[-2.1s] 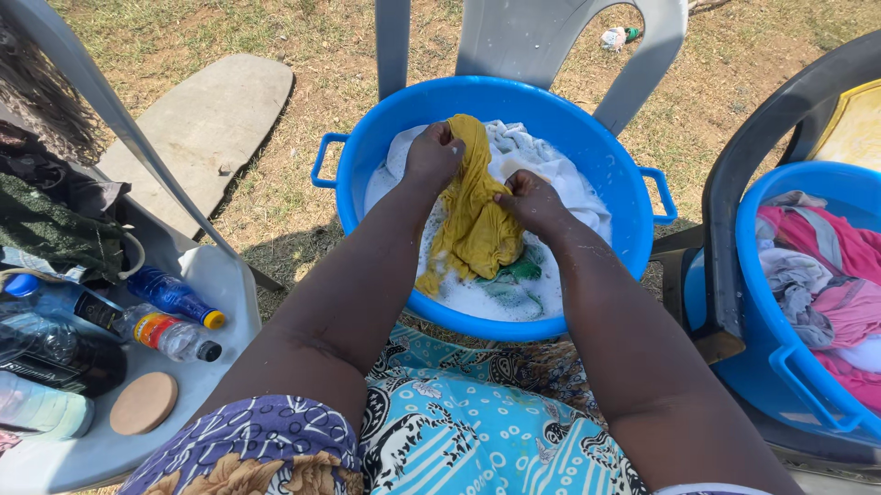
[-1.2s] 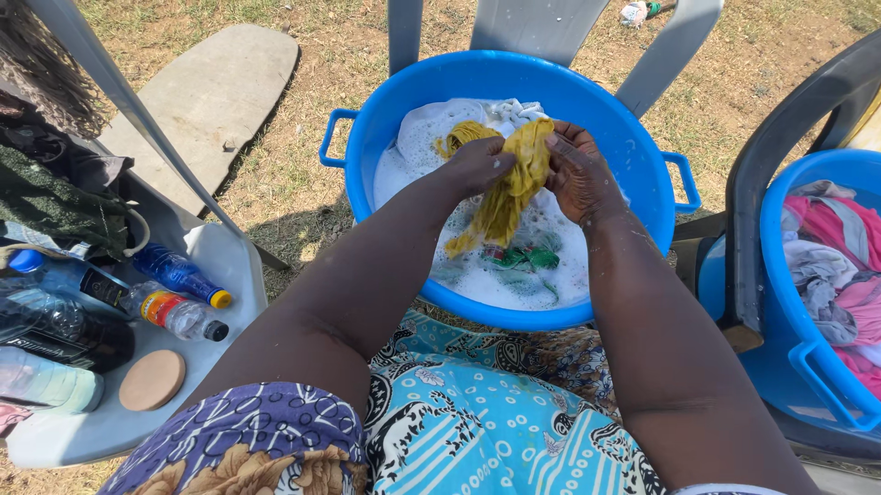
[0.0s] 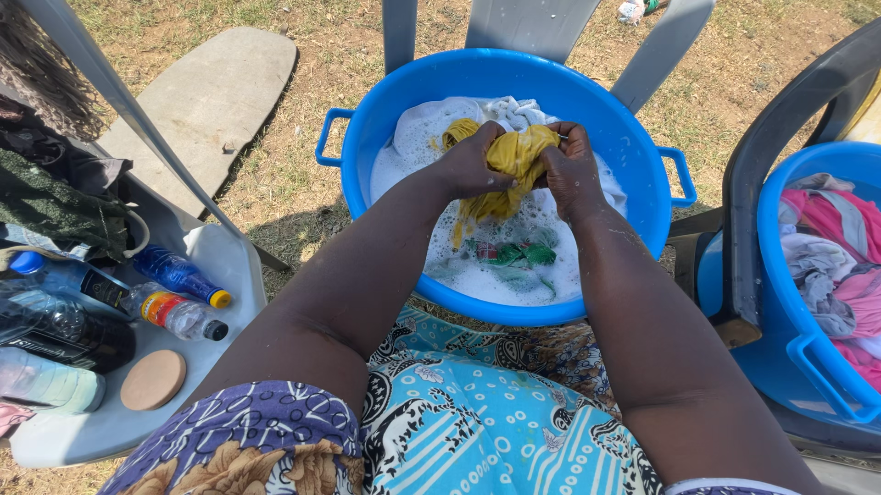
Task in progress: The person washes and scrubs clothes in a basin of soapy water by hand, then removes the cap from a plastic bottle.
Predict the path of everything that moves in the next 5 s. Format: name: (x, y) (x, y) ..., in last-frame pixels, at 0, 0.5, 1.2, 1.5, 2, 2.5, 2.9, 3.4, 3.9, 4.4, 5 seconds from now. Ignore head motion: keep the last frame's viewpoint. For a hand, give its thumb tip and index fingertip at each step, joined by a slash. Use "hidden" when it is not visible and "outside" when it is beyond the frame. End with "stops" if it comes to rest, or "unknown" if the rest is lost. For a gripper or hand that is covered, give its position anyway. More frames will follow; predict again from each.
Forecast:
yellow garment: (509, 168) (515, 173) (474, 168) (499, 175) (520, 161) (510, 153) (514, 155) (508, 170) (520, 190) (518, 181) (506, 183)
left hand: (514, 186)/(507, 141) (479, 110)/(466, 138) (472, 96)/(457, 131) (470, 97)/(450, 130) (469, 123)/(464, 119) (431, 87)/(444, 107) (441, 89)/(452, 103) (442, 108)/(433, 95) (516, 171)/(511, 167) (508, 169)/(512, 143) (509, 131)/(509, 138)
right hand: (539, 145)/(547, 128) (586, 138)/(588, 137) (489, 205)/(499, 173) (547, 151)/(548, 159) (595, 122)/(585, 138) (593, 124)/(580, 140) (594, 127)/(588, 127) (573, 138)/(580, 138) (552, 156)/(546, 160) (541, 166)/(539, 166) (525, 191)/(518, 176)

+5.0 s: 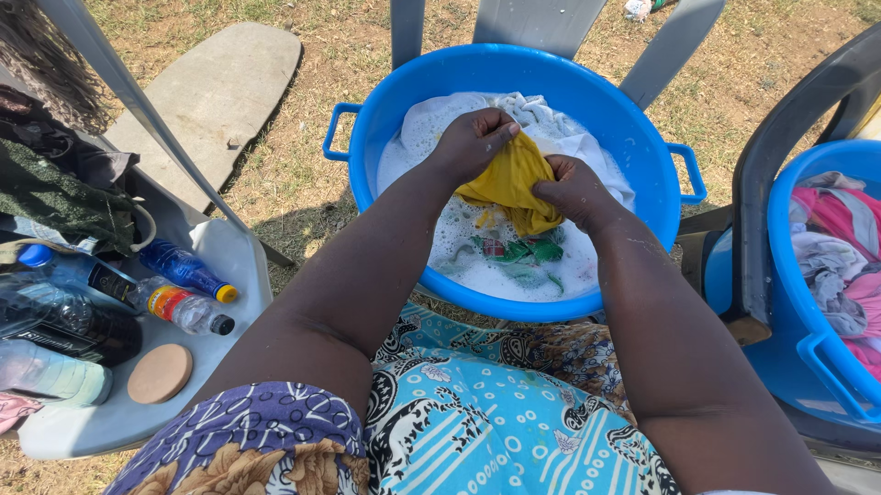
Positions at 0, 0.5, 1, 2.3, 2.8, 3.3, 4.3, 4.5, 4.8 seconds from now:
yellow garment: (513, 180) (526, 182) (516, 188) (495, 162) (530, 195) (520, 181) (499, 143) (524, 207) (534, 201)
left hand: (518, 128)/(517, 135) (522, 167)/(529, 135) (518, 147)/(518, 142) (610, 205)/(588, 196) (565, 119)/(549, 147) (520, 136)/(492, 148) (602, 185)/(587, 177) (575, 126)/(547, 154) (577, 132)/(550, 154)
right hand: (533, 189)/(525, 174) (566, 143)/(558, 149) (535, 166)/(547, 152) (571, 125)/(560, 143) (566, 132)/(549, 135) (550, 141)/(533, 152) (555, 122)/(545, 136) (553, 124)/(543, 139) (570, 129)/(563, 142)

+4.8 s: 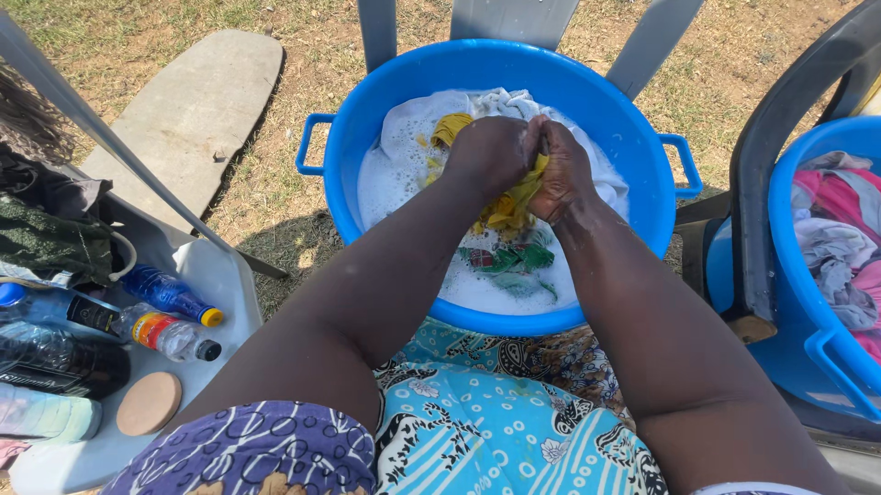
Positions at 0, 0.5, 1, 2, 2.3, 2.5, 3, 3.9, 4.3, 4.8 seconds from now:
yellow garment: (512, 202) (507, 202) (468, 131) (493, 157) (506, 175) (501, 163) (454, 155) (524, 164) (465, 174) (441, 193)
left hand: (548, 131)/(524, 154) (543, 122)/(531, 149) (577, 150)/(556, 161) (459, 88)/(465, 98) (489, 154)/(477, 140) (501, 101)/(502, 97) (575, 143)/(563, 159) (534, 108)/(541, 97) (315, 30)/(327, 26) (349, 101)/(361, 98)
right hand: (546, 126)/(539, 139) (537, 125)/(531, 132) (554, 110)/(550, 131) (529, 146)/(552, 115) (575, 110)/(565, 117) (571, 119)/(553, 121) (550, 124)/(524, 126) (532, 180)/(545, 167) (600, 171)/(600, 158) (535, 187)/(549, 161)

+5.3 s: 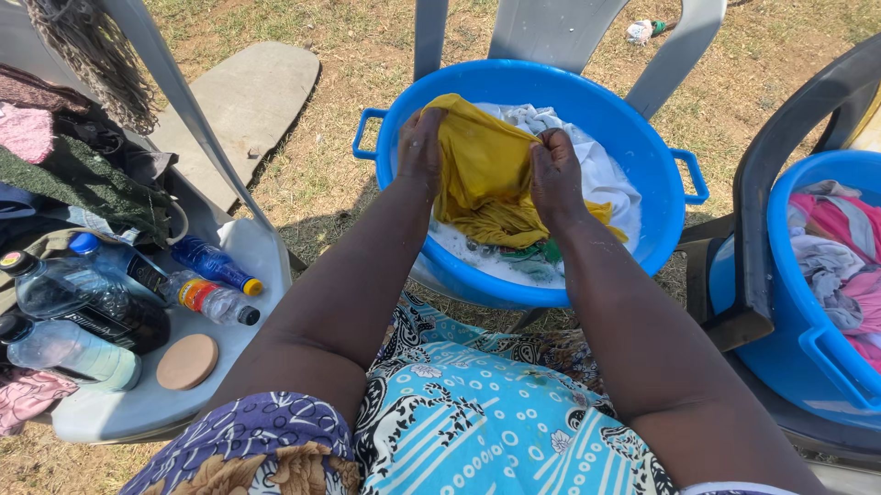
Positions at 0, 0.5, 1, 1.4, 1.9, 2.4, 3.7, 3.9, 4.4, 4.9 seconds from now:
yellow garment: (489, 179) (520, 209) (529, 203) (537, 190) (498, 186) (516, 196) (497, 177) (530, 219) (536, 173) (537, 181)
left hand: (441, 101)/(453, 100) (572, 128)/(543, 144) (545, 180)/(538, 150) (559, 123)/(561, 108) (613, 200)/(605, 196) (513, 169)/(512, 153) (610, 179)/(601, 181) (583, 137)/(571, 141) (472, 67)/(474, 92) (511, 101)/(503, 105)
right hand: (534, 143)/(531, 150) (553, 140)/(532, 138) (596, 123)/(566, 132) (588, 123)/(567, 130) (588, 129)/(560, 119) (548, 159)/(535, 148) (596, 155)/(563, 142) (585, 145)/(551, 139) (629, 136)/(611, 130) (633, 137)/(630, 135)

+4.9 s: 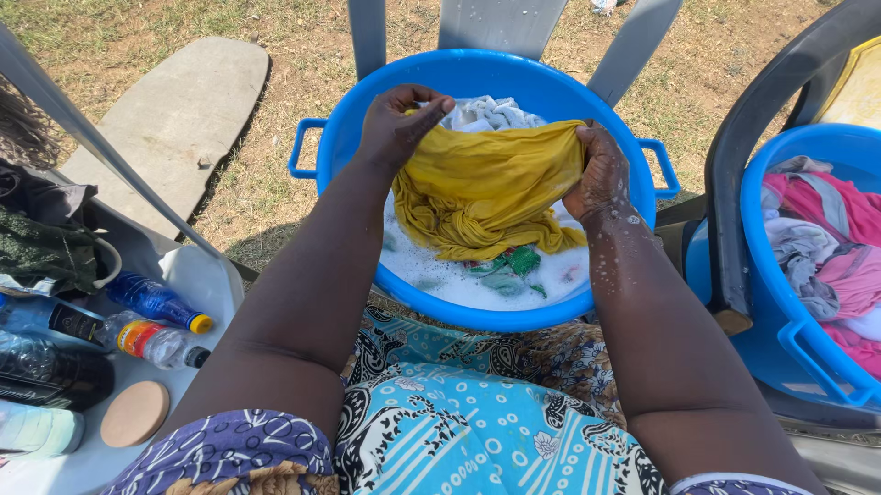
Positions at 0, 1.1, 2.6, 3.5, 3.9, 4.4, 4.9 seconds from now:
yellow garment: (487, 186) (491, 226) (493, 199) (489, 165) (465, 178) (486, 220) (491, 190)
left hand: (448, 105)/(442, 108) (547, 141)/(532, 151) (471, 149)/(458, 166) (382, 105)/(389, 124) (373, 98)/(390, 97) (527, 153)/(505, 161) (450, 143)/(418, 140)
right hand: (584, 132)/(581, 129) (536, 127)/(507, 129) (554, 159)/(528, 146) (619, 85)/(621, 94) (543, 137)/(537, 130) (517, 147)/(494, 141) (583, 145)/(597, 146)

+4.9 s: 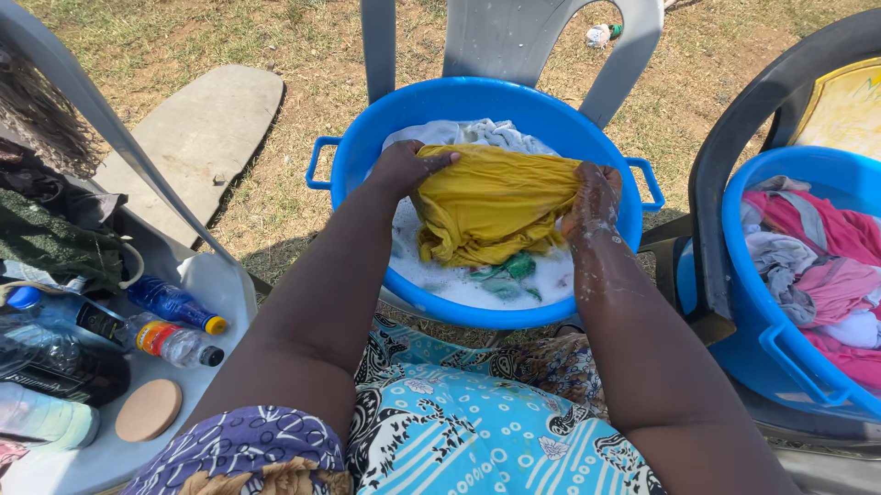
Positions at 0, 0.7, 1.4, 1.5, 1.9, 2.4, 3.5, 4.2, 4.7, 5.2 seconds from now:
yellow garment: (493, 202) (456, 196) (500, 203) (458, 215) (446, 213) (469, 223) (447, 194) (490, 231) (509, 247) (504, 230)
left hand: (456, 157)/(425, 154) (415, 112)/(411, 95) (485, 133)/(498, 133) (584, 280)/(563, 239) (574, 235)/(556, 236) (597, 254)/(576, 254) (556, 165)/(548, 173) (475, 205)/(469, 175) (578, 195)/(562, 180) (549, 137)/(533, 143)
right hand: (580, 162)/(592, 163) (514, 187)/(512, 188) (565, 166)/(551, 159) (556, 167)/(540, 163) (547, 174)/(529, 173) (558, 168)/(541, 170) (554, 171)/(533, 170) (517, 149)/(504, 155) (546, 135)/(528, 136) (543, 128)/(528, 137)

